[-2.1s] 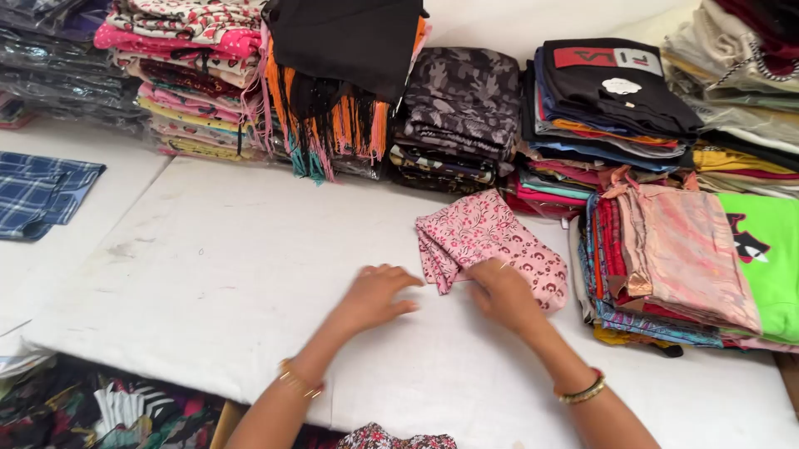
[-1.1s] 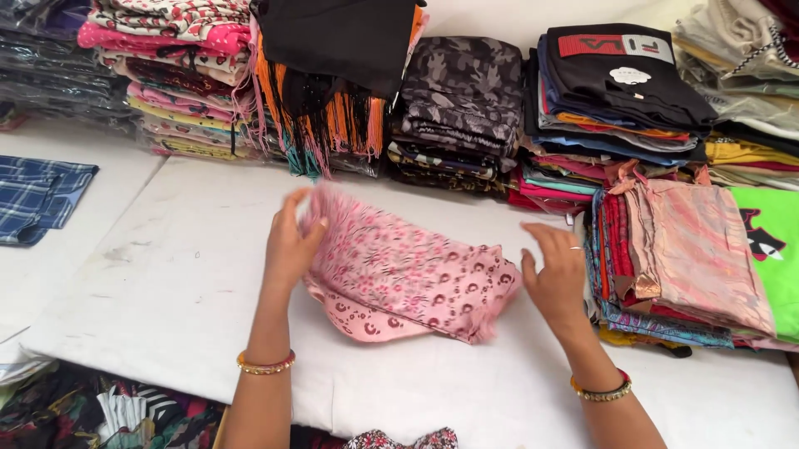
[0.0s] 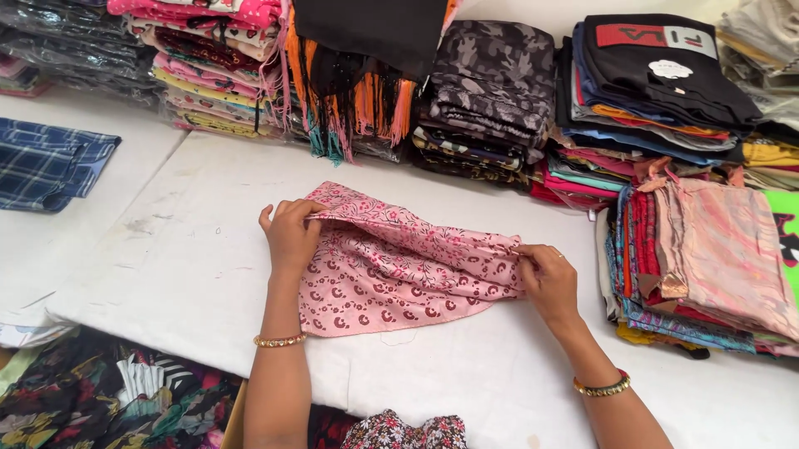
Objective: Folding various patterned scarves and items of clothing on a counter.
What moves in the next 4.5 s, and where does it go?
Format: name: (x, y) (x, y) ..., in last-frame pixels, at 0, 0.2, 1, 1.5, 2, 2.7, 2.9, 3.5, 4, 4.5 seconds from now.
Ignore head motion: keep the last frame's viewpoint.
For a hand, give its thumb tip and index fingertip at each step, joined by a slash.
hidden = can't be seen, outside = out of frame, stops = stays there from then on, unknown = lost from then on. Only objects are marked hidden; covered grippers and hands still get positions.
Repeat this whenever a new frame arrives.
pink floral scarf: (402, 264) (409, 267) (426, 177) (439, 240) (413, 301) (409, 300) (405, 298) (403, 296) (416, 322) (414, 294)
left hand: (315, 221)/(324, 213) (313, 221)/(319, 214) (227, 39)/(224, 48) (221, 312)/(212, 307) (273, 403)/(273, 397) (282, 304)/(275, 304) (302, 338)/(298, 306) (281, 398)/(323, 355) (259, 356)/(267, 335) (295, 274)/(285, 243)
right hand: (523, 258)/(519, 249) (527, 252)/(529, 242) (668, 106)/(669, 90) (656, 299)/(647, 290) (592, 368)/(582, 355) (526, 272)/(528, 270) (534, 295)/(534, 264) (556, 336)/(538, 320) (588, 302)/(581, 297) (530, 245)/(537, 222)

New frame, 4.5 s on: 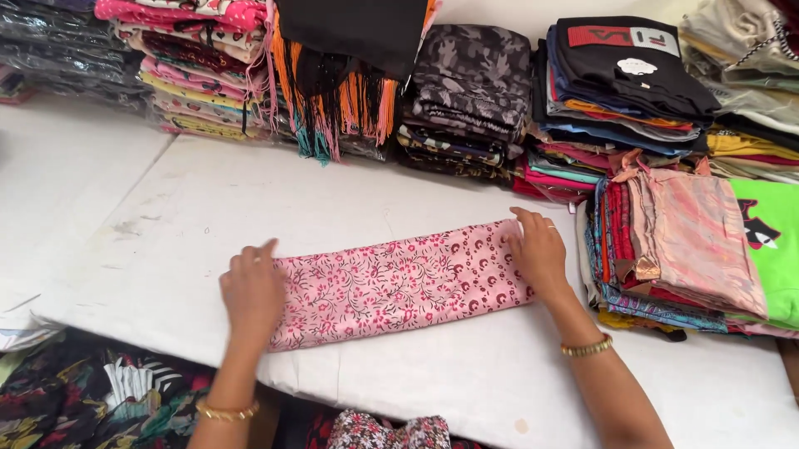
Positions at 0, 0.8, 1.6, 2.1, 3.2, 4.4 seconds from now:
pink floral scarf: (399, 286) (402, 288) (396, 286) (404, 285) (406, 250) (408, 259)
left hand: (281, 270)/(270, 241) (327, 271)/(316, 241) (284, 352)/(304, 312) (267, 303)/(274, 288) (349, 284)/(347, 241) (355, 276)/(349, 243)
right hand: (509, 234)/(514, 211) (479, 258)/(481, 228) (513, 313)/(487, 283) (537, 272)/(528, 264) (469, 268)/(464, 232) (492, 246)/(515, 213)

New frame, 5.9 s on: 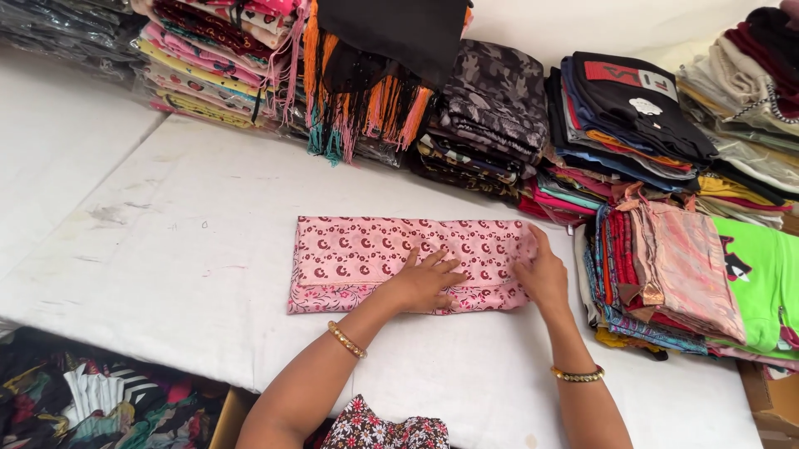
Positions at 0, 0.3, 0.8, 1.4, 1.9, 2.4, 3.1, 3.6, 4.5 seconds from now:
pink floral scarf: (409, 259) (387, 269) (389, 265) (392, 259) (404, 258) (432, 253) (436, 267) stops
left hand: (454, 303)/(466, 274) (429, 220)/(433, 215) (416, 252)/(403, 195) (335, 237)/(304, 229) (352, 249)/(339, 223) (472, 265)/(464, 239) (454, 299)/(447, 247) (446, 308)/(456, 259) (440, 241)/(447, 239)
right hand: (515, 267)/(533, 225) (440, 255)/(443, 212) (416, 277)/(417, 228) (409, 285)/(407, 242) (414, 287)/(412, 246) (467, 222)/(466, 214) (446, 247)/(445, 221) (452, 272)/(446, 226) (455, 243)/(470, 221)

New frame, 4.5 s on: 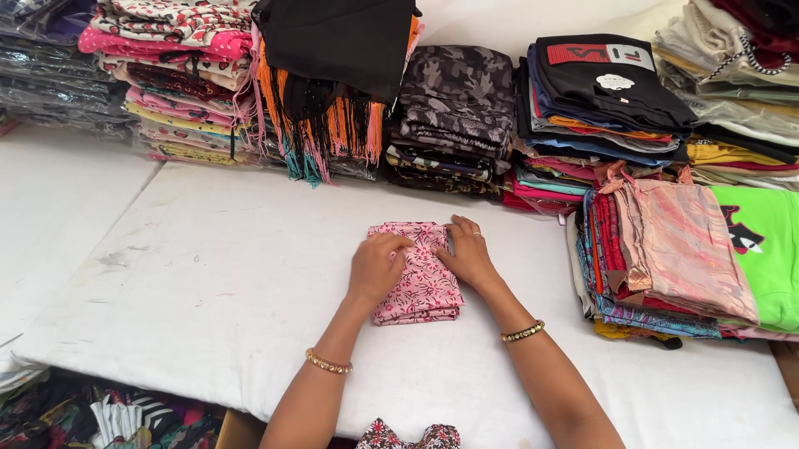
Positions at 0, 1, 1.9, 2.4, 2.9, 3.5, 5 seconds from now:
pink floral scarf: (417, 274) (489, 290) (743, 227) (753, 232) (694, 244) (693, 234) (707, 243)
left hand: (406, 252)/(413, 249) (454, 236)/(460, 230) (639, 177)/(660, 178) (662, 174)/(677, 176) (688, 244)/(706, 227) (652, 250)/(669, 218) (5, 409)/outside
right hand: (434, 250)/(447, 225) (502, 308)/(501, 271) (705, 277)/(708, 262) (666, 287)/(688, 258) (661, 285)/(673, 252) (665, 286)/(674, 247) (457, 326)/(446, 288)

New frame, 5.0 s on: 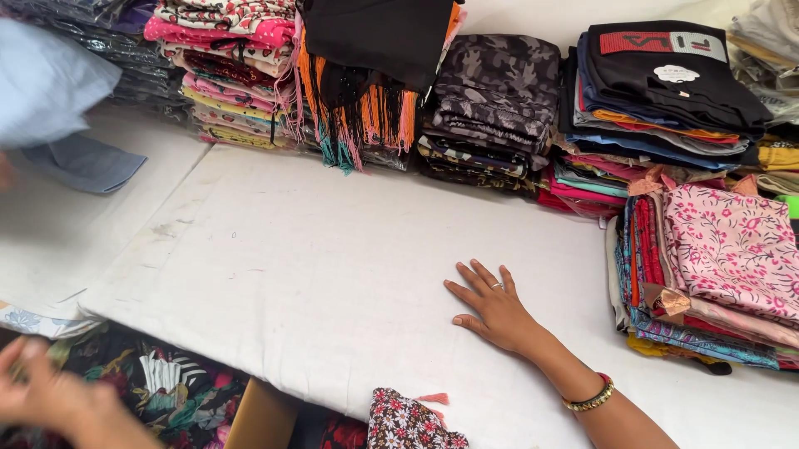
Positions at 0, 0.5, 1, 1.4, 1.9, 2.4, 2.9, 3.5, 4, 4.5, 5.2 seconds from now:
sheer black floral scarf: (119, 368) (305, 330) (387, 288) (356, 303) (406, 250) (387, 280) (380, 243) (389, 236) (391, 247) (388, 244) (422, 243)
left hand: (46, 347)/(24, 346) (521, 324)/(540, 291) (290, 347)/(270, 295) (280, 230)/(269, 224) (423, 220)/(425, 183) (267, 369)/(258, 334) (269, 164)/(251, 159) (417, 281)/(429, 252) (342, 238)/(350, 223) (416, 256)/(413, 229) (363, 228)/(373, 212)
right hand: (453, 323)/(447, 284) (497, 300)/(492, 280) (590, 242)/(601, 232) (523, 259)/(537, 227) (513, 282)/(512, 250) (495, 263)/(487, 249) (466, 266)/(466, 267) (441, 304)/(425, 294) (463, 261)/(464, 259) (442, 276)/(451, 231) unknown

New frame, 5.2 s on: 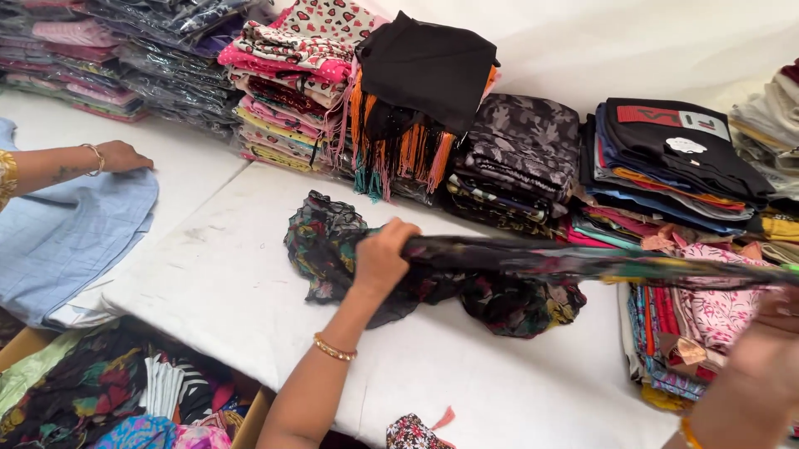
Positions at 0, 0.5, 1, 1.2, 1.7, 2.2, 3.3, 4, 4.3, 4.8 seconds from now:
sheer black floral scarf: (456, 268) (490, 275) (481, 290) (466, 308) (475, 282) (442, 269) (429, 290) (458, 284) (443, 277) (448, 281)
left hand: (404, 248)/(417, 233) (354, 264)/(364, 237) (368, 221)/(366, 212) (486, 267)/(487, 253) (360, 263)/(371, 245) (341, 224)/(349, 211) (159, 227)/(158, 217) (415, 217)/(435, 203) (367, 220)/(374, 209) (380, 243)/(385, 213)

